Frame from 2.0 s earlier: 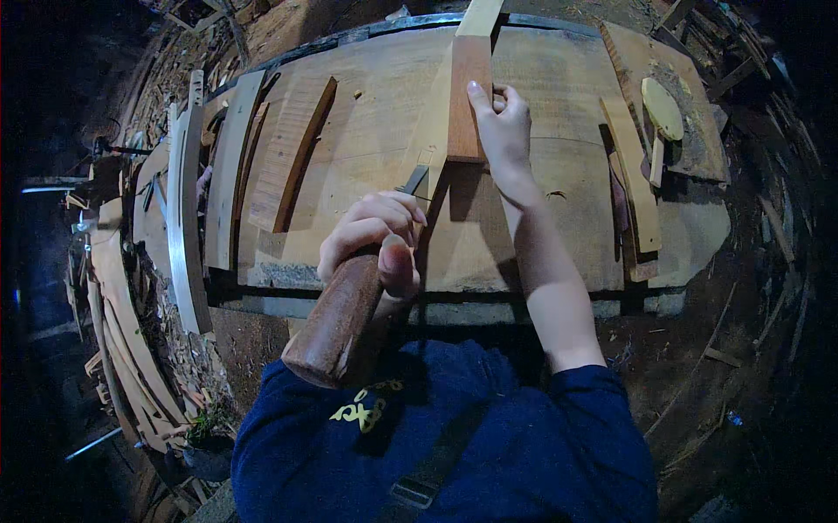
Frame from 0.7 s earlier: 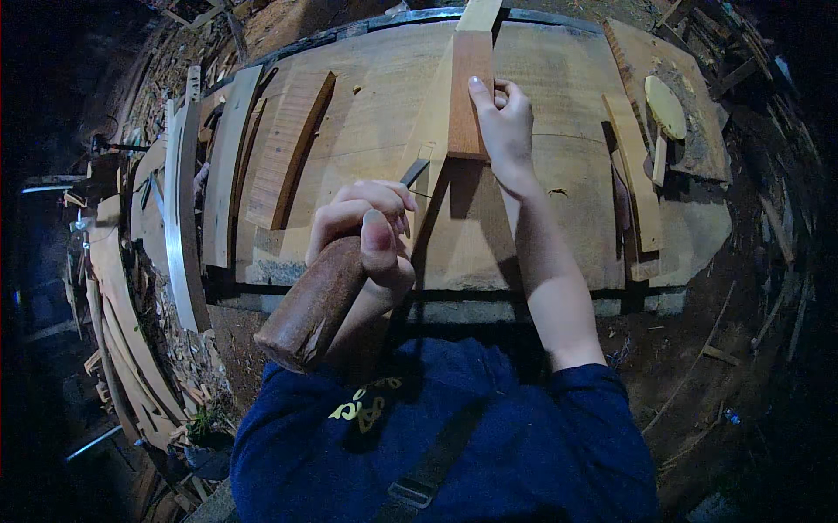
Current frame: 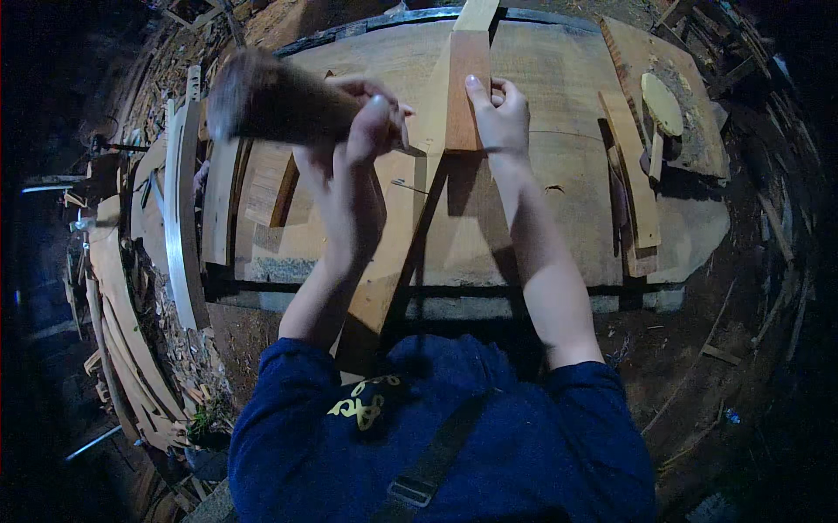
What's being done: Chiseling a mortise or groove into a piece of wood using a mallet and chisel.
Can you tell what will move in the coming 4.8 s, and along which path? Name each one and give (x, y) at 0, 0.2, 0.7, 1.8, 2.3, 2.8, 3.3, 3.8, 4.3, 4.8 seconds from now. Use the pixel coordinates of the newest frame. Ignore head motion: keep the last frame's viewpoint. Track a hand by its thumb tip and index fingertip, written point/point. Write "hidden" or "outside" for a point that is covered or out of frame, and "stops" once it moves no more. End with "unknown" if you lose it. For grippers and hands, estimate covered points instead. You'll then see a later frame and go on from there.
chisel with round wooden handle: (314, 111) (317, 84) (388, 55) (423, 74) (477, 180) (504, 212) (518, 220) (522, 229) (504, 214) (507, 213)
reddish-brown wooden mallet block: (466, 92) (466, 92) (466, 92) (545, 59) hidden (692, 496) (704, 347) (730, 447) (677, 376) outside
left hand: (366, 107)/(371, 96) (371, 74)/(371, 70) (425, 1)/(407, 20) (482, 78)/(463, 90) (512, 201)/(497, 165) (522, 234)/(496, 201) (528, 246)/(505, 210) (532, 256)/(505, 218) (518, 243)/(497, 208) (520, 240)/(499, 202)

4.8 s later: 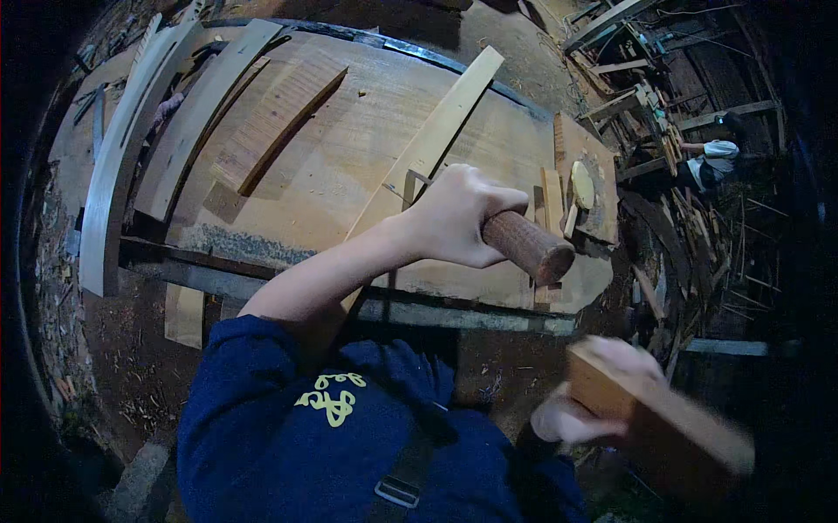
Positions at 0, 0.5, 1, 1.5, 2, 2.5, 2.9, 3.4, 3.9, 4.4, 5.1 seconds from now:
chisel with round wooden handle: (503, 231) (506, 238) (504, 237) (501, 228) (396, 256) (381, 246) (348, 187) (377, 207) (404, 239) (464, 210) (498, 224)
reddish-brown wooden mallet block: (659, 421) (624, 326) (640, 405) (641, 357) (516, 284) (498, 279) (503, 282) (502, 290) (500, 289) (573, 303) (580, 290)
left hand: (508, 251)/(499, 223) (508, 251)/(500, 228) (504, 251)/(499, 228) (503, 245)/(498, 220) (436, 243)/(425, 237) (423, 223)/(411, 217) (399, 177)/(383, 177) (432, 204)/(414, 201) (450, 224)/(432, 219) (492, 226)/(480, 198) (494, 235)/(492, 211)
right hand: (574, 381)/(599, 328) (582, 363)/(610, 331) (590, 393)/(604, 325) (611, 363)/(606, 315) (512, 287)/(505, 280) (496, 280)/(489, 272) (501, 282)/(489, 280) (503, 290)/(491, 284) (501, 288)/(488, 283) (534, 319)/(555, 292) (566, 329)/(592, 308)

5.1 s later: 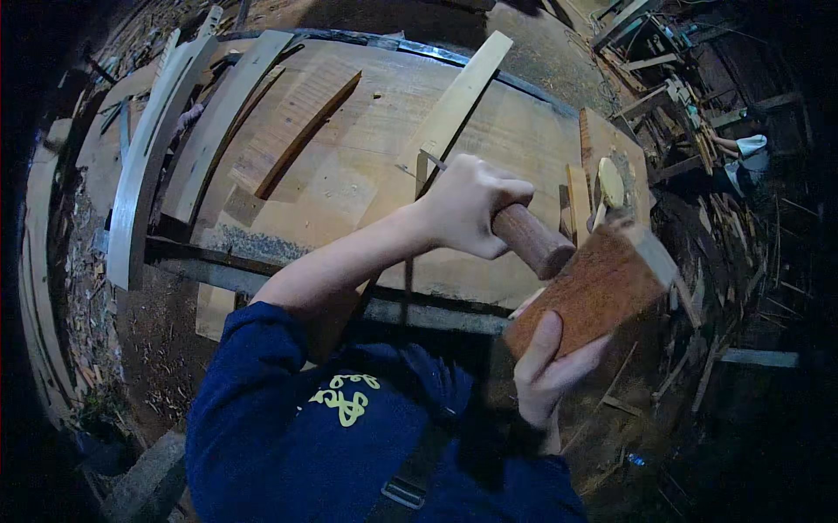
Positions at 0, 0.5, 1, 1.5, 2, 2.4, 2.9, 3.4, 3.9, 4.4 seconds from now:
chisel with round wooden handle: (511, 224) (511, 216) (503, 204) (495, 195) (496, 199) (490, 198) (483, 200) stops
reddish-brown wooden mallet block: (593, 295) (663, 348) (653, 377) (593, 274) (685, 377) (660, 404) (650, 349) (538, 274) (600, 281) (646, 428)
left hand: (508, 236)/(504, 210) (501, 227)/(502, 202) (502, 220)/(493, 193) (499, 214)/(491, 188) (499, 212)/(491, 188) (492, 213)/(488, 188) stops
right hand: (574, 339)/(608, 316) (611, 345)/(614, 314) (600, 333)/(621, 304) (557, 310)/(617, 278) (615, 344)/(623, 303) (597, 368)/(607, 313) (571, 336)/(603, 299) (524, 321)/(561, 274) (538, 308)/(577, 287) (591, 370)/(596, 341)

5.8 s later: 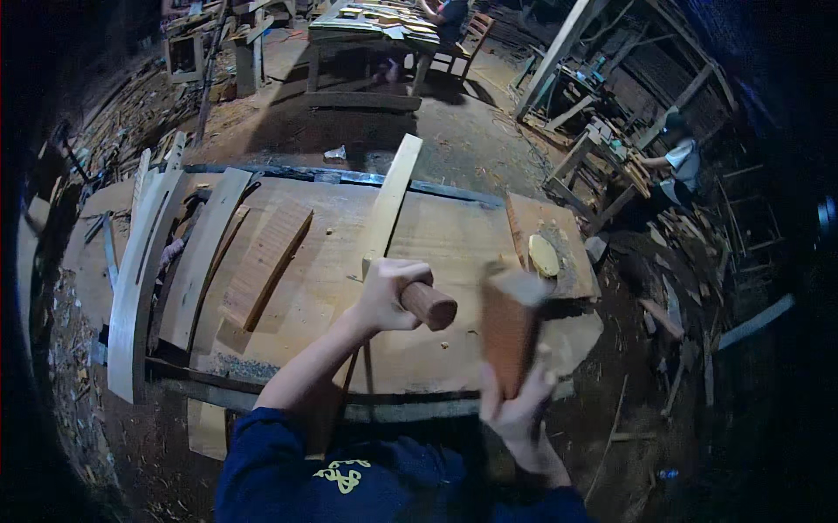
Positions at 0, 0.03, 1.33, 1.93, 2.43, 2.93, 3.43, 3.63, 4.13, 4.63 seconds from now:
reddish-brown wooden mallet block: (511, 329) (538, 335) (602, 399) (556, 403) (497, 325) (536, 353) (586, 399) (491, 330) (497, 324) (532, 332)
right hand: (489, 371)/(516, 357) (497, 378)/(524, 364) (500, 389)/(520, 363) (484, 394)/(512, 364) (472, 370)/(499, 349) (481, 375)/(490, 356) (502, 407)/(527, 365) (465, 373)/(506, 342) (465, 365)/(480, 348) (475, 365)/(500, 343)

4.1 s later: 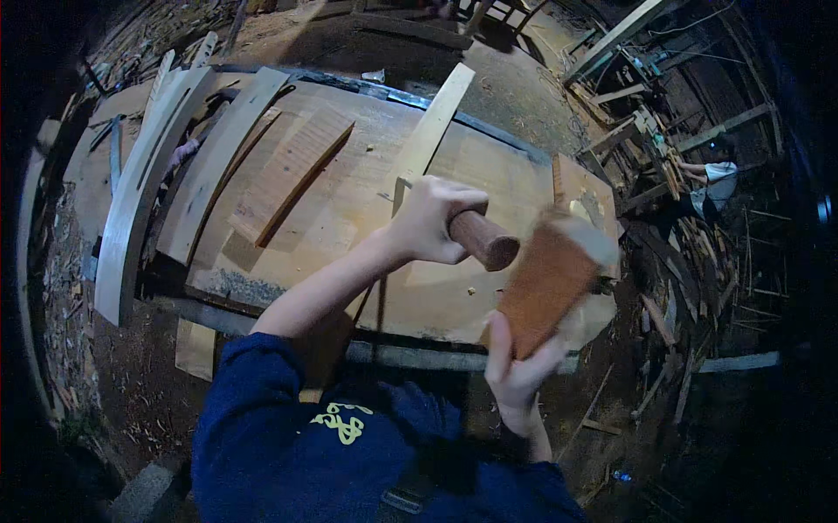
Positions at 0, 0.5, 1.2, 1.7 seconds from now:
chisel with round wooden handle: (466, 228) (459, 241) (415, 324) (417, 325)
reddish-brown wooden mallet block: (547, 286) (576, 303) (533, 318) (552, 331)
left hand: (471, 244)/(465, 223) (464, 254)/(457, 231) (446, 321)/(425, 304) (447, 306)/(428, 302)
right hand: (505, 324)/(523, 308) (512, 325)/(540, 306) (508, 325)/(500, 328) (515, 353)/(518, 337)

